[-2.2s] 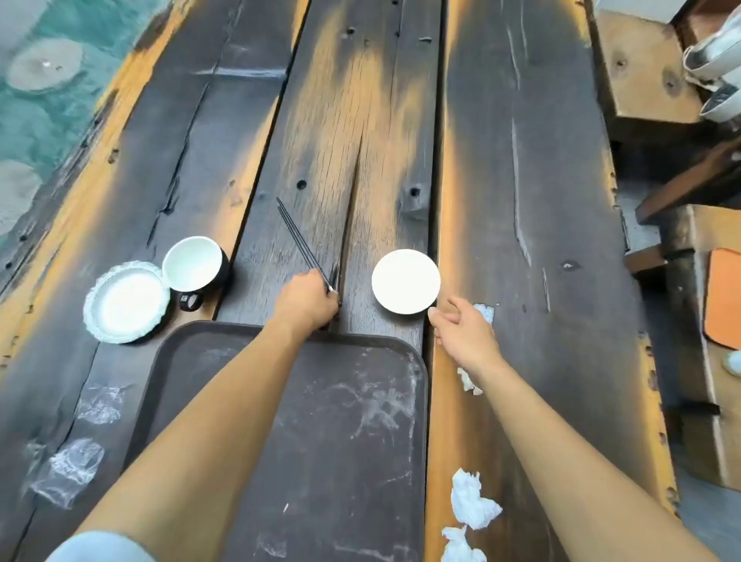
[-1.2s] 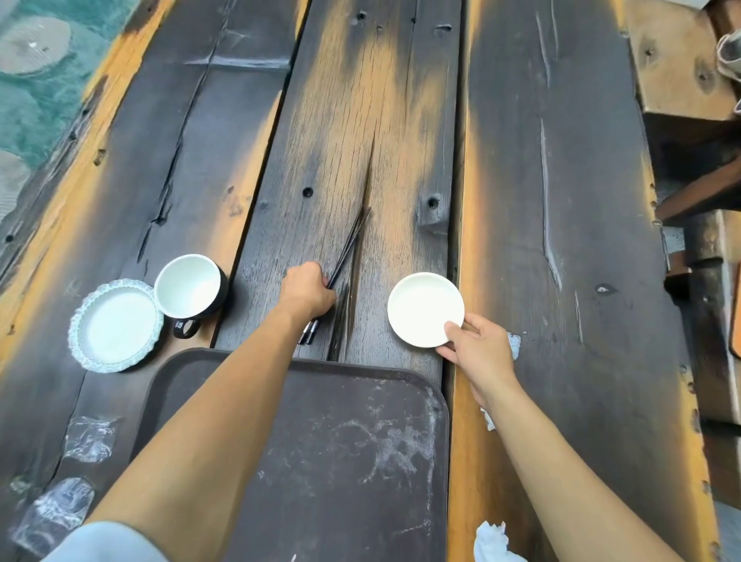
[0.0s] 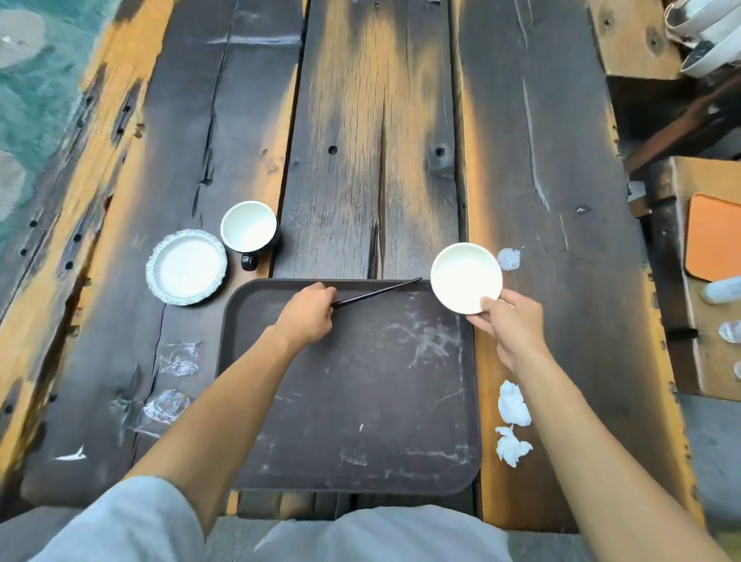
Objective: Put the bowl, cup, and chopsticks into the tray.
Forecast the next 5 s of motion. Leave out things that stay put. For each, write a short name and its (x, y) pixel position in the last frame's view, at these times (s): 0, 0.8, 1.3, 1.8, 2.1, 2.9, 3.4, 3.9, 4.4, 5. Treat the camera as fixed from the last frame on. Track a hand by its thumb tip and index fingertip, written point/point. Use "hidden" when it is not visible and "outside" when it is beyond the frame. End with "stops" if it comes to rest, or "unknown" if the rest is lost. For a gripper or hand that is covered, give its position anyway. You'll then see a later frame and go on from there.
white bowl: (465, 278) (453, 307) (444, 304) stops
left hand: (324, 308)/(328, 305) (321, 303)/(333, 300) (318, 297)/(330, 296) (317, 302)/(332, 297) (318, 299)/(332, 297) (316, 322)/(317, 305) (205, 382)/(205, 369) (157, 313)/(155, 304) (159, 292)/(158, 284) (158, 295)/(163, 294)
right hand: (483, 305)/(482, 291) (471, 328)/(475, 311) (461, 322)/(467, 307) (457, 321)/(468, 309) (458, 319)/(469, 309) (480, 306)/(476, 292) (348, 333)/(342, 330) (266, 281)/(259, 282) (238, 258)/(237, 261) (247, 261)/(249, 263)

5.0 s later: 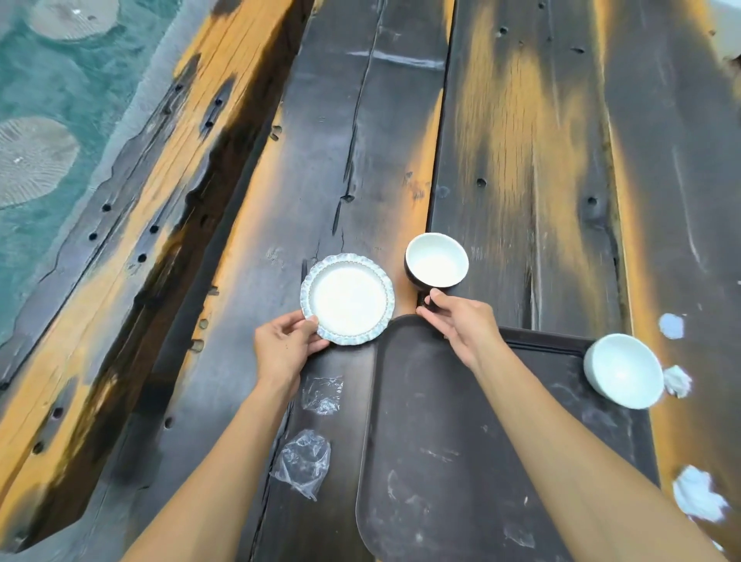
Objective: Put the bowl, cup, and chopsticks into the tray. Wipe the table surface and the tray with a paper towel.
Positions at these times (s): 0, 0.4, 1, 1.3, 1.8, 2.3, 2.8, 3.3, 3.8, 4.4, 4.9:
black cup with white interior: (437, 263) (491, 297) (460, 368) (430, 379) stops
white saucer with patterned rim: (347, 299) (401, 363) (407, 378) (422, 379) stops
large crumpled paper towel: (698, 495) (698, 495) (698, 495) (698, 495) (698, 495) (698, 495) (698, 495) (698, 495) (698, 495) (700, 446) (666, 393)
crumpled paper towel: (714, 545) (714, 545) (714, 545) (714, 545) (714, 545) (714, 545) (714, 545) (714, 545) (715, 552) (708, 458) (672, 398)
left hand: (315, 320)/(312, 318) (372, 392)/(368, 382) (403, 413)/(393, 405) (405, 416)/(402, 417) (407, 416)/(403, 420) (407, 415)/(401, 419) (408, 417)/(407, 426) (534, 494)/(518, 463) (592, 522)/(559, 435) (610, 531)/(562, 436) (603, 524)/(556, 431)
right hand: (428, 297)/(427, 299) (482, 338)/(478, 341) (461, 414)/(452, 418) (435, 425)/(427, 425) (433, 423)/(425, 421) (428, 422)/(421, 421) (425, 420)/(424, 422) (637, 518)/(635, 496) (716, 560)/(710, 539) (712, 458)/(702, 433) (686, 406)/(669, 387)

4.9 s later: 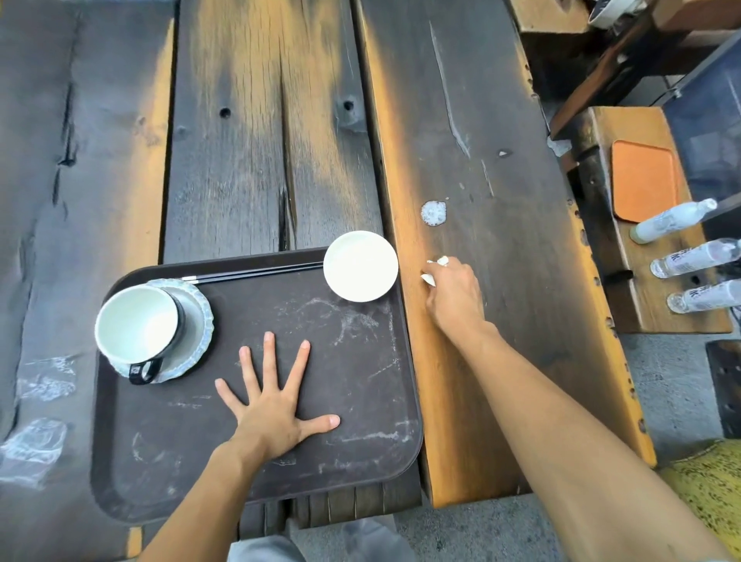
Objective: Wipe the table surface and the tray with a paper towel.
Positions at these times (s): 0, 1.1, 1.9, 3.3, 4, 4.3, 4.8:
small crumpled paper towel: (441, 263) (372, 358) (362, 360) stops
large crumpled paper towel: (428, 278) (374, 368) (374, 382) stops
crumpled paper towel: (432, 282) (375, 376) hidden hidden hidden hidden hidden
small clear plastic wrapper: (47, 378) (47, 378) (47, 378) (68, 424) (200, 414) (175, 405) (174, 409)
larger clear plastic wrapper: (32, 451) (32, 451) (32, 451) outside (145, 429) (148, 429) (130, 437)
left hand: (343, 419)/(304, 345) (340, 421)/(303, 346) (199, 430)/(206, 406) outside (101, 441)/(103, 440) (101, 437)/(101, 431) (66, 431)/(81, 423)
right hand: (440, 285)/(429, 271) (359, 395)/(353, 354) (299, 397)/(308, 372) (27, 445)/(50, 421) (178, 438)/(173, 441) (151, 423)/(144, 430) (129, 423)/(157, 427)

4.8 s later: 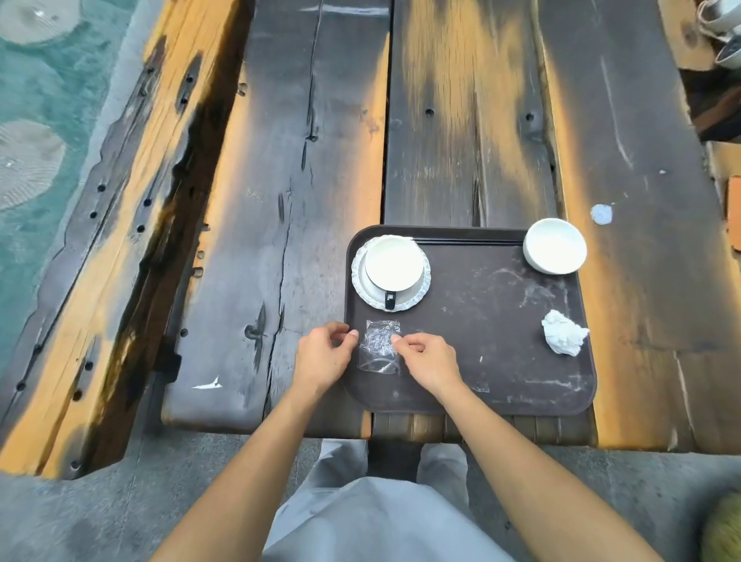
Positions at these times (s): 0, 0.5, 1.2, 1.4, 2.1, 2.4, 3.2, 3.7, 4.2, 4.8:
small crumpled paper towel: (556, 322) (556, 322) (568, 314) (600, 283) (642, 238) (680, 171) (645, 200) (639, 199) (634, 191) (634, 196)
small clear plastic wrapper: (381, 338) (358, 341) stops
left hand: (353, 330)/(349, 329) (427, 327)/(425, 323) (510, 328)/(493, 302) (517, 285)/(503, 268) (567, 198)/(565, 172) (565, 194)/(565, 168) (566, 193)/(563, 167) stops
right hand: (395, 332)/(397, 343) (523, 318)/(516, 319) (562, 315)/(564, 314) (597, 285)/(594, 279) (635, 252)/(634, 242) (678, 167)/(674, 172) (648, 205)/(644, 201) (644, 202)/(638, 197) (642, 192)/(636, 186) (640, 194)/(634, 187)

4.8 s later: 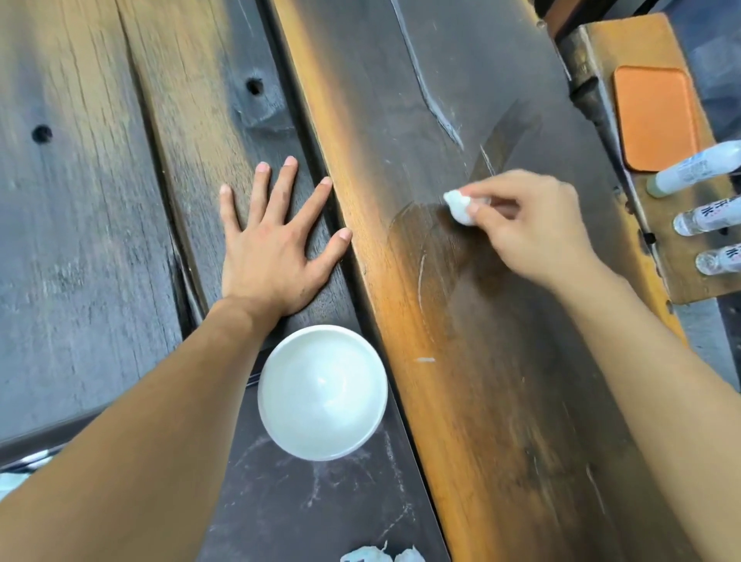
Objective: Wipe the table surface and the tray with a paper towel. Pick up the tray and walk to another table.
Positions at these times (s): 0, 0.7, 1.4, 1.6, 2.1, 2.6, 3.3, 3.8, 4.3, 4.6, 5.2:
white bowl: (322, 393) (322, 393) (322, 393) (322, 393) (322, 393) (322, 393) (333, 376) (329, 372) (143, 448) hidden hidden
pair of black chopsticks: (252, 380) (252, 380) (252, 380) (252, 380) (252, 380) (252, 380) (207, 362) (197, 356) (9, 461) outside hidden
white saucer with patterned rim: (12, 483) (12, 483) (12, 483) (12, 483) (12, 483) (12, 483) (67, 515) (60, 498) outside outside hidden
dark brown tray: (255, 527) (255, 527) (255, 527) (255, 527) (255, 527) (255, 527) (256, 513) (249, 494) outside outside hidden
small crumpled paper towel: (461, 206) (454, 223) (418, 448) (380, 498) (368, 508) (372, 508) (383, 487) (381, 481) outside outside hidden
large crumpled paper towel: (380, 555) (380, 555) (380, 555) (380, 555) (380, 555) (380, 555) (404, 536) (402, 525) outside outside hidden
left hand: (342, 228)/(322, 177) (343, 231)/(323, 180) (230, 367)/(243, 302) (246, 491)/(239, 410) outside/(268, 554) outside outside outside outside unknown
right hand: (468, 203)/(455, 190) (467, 222)/(455, 213) (432, 458)/(414, 439) (393, 511)/(379, 485) (377, 540)/(365, 510) (442, 501)/(432, 486) (417, 499)/(419, 483) (401, 492)/(411, 493) outside unknown

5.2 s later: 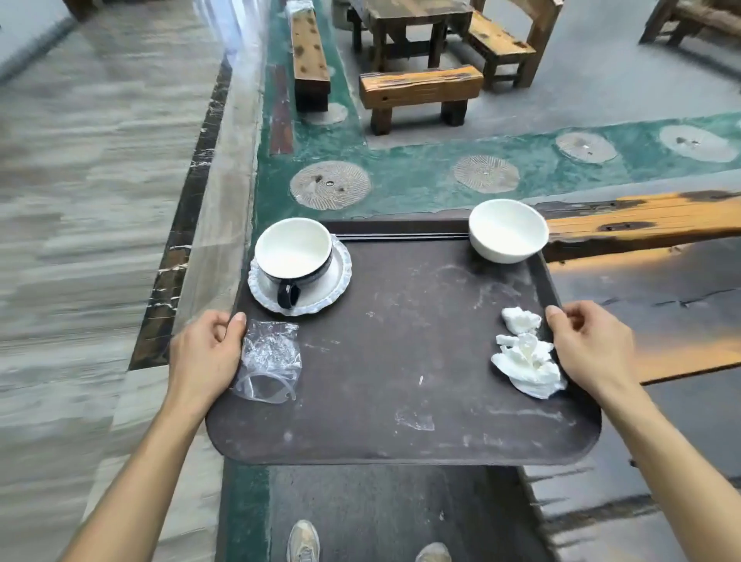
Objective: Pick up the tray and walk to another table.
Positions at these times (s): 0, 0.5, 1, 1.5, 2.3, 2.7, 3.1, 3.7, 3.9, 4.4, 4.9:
white bowl: (508, 231) (327, 197) (317, 132) (327, 74) (275, 28) (283, 11) outside outside outside outside outside
pair of black chopsticks: (403, 236) (229, 207) (238, 148) (261, 88) (225, 39) (238, 22) outside outside outside outside outside
black cup with white interior: (294, 254) (148, 231) (168, 181) (195, 125) (178, 67) (196, 49) (218, 19) (226, 1) outside outside outside
white saucer with patterned rim: (303, 278) (166, 255) (184, 202) (209, 146) (189, 86) (205, 66) (226, 36) (232, 16) (235, 7) outside outside
dark brown tray: (403, 338) (239, 305) (252, 228) (278, 157) (232, 94) (244, 69) (265, 37) (264, 17) (262, 7) outside outside
small crumpled paper towel: (521, 321) (344, 279) (336, 199) (345, 130) (285, 71) (292, 49) (305, 16) outside outside outside outside
large crumpled paper towel: (528, 364) (348, 317) (341, 228) (351, 152) (286, 87) (293, 63) (307, 28) (298, 9) outside outside outside
small clear plastic wrapper: (270, 350) (124, 323) (156, 256) (191, 190) (167, 116) (187, 92) (213, 61) (219, 35) (220, 25) (239, 13) (264, 1)
larger clear plastic wrapper: (267, 369) (117, 341) (153, 268) (190, 198) (164, 122) (185, 96) (212, 65) (217, 39) (218, 28) (237, 15) (263, 3)
left hand: (242, 313)/(238, 332) (74, 286)/(74, 307) (116, 222)/(114, 240) (161, 154)/(159, 169) (141, 81)/(140, 93) (166, 61)/(165, 71) (193, 29)/(193, 39) (202, 6)/(201, 15) outside/(203, 5) outside outside
right hand: (554, 306)/(554, 321) (382, 264)/(386, 277) (367, 188)/(371, 201) (369, 123)/(374, 134) (309, 70)/(316, 81) (312, 48)/(317, 59) (324, 17)/(329, 28) (315, 2)/(319, 13) outside/(316, 5) outside outside

